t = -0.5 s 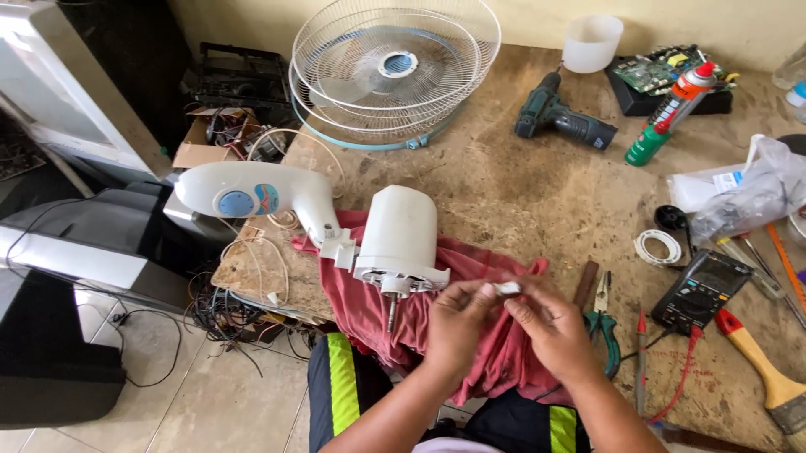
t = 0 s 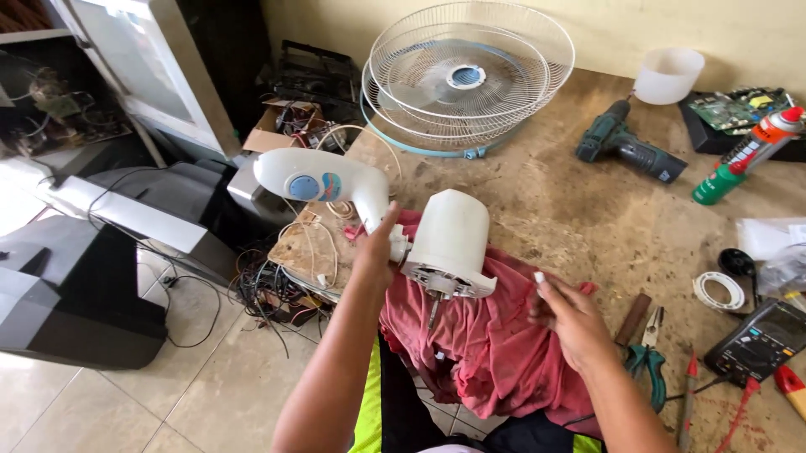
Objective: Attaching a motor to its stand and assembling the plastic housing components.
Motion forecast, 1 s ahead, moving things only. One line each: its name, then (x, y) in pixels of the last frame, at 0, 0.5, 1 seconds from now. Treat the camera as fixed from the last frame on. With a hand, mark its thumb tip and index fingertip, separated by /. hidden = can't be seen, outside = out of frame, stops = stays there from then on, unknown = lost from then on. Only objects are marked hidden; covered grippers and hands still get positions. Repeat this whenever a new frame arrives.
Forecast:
white fan motor housing with stand: (441, 239) (434, 270) (402, 284)
small white plastic knob: (540, 278) (493, 295) (486, 276)
left hand: (400, 203)/(399, 225) (400, 245)/(393, 239) (348, 239)/(380, 241)
right hand: (543, 289)/(533, 273) (491, 306)/(487, 300) (490, 287)/(491, 272)

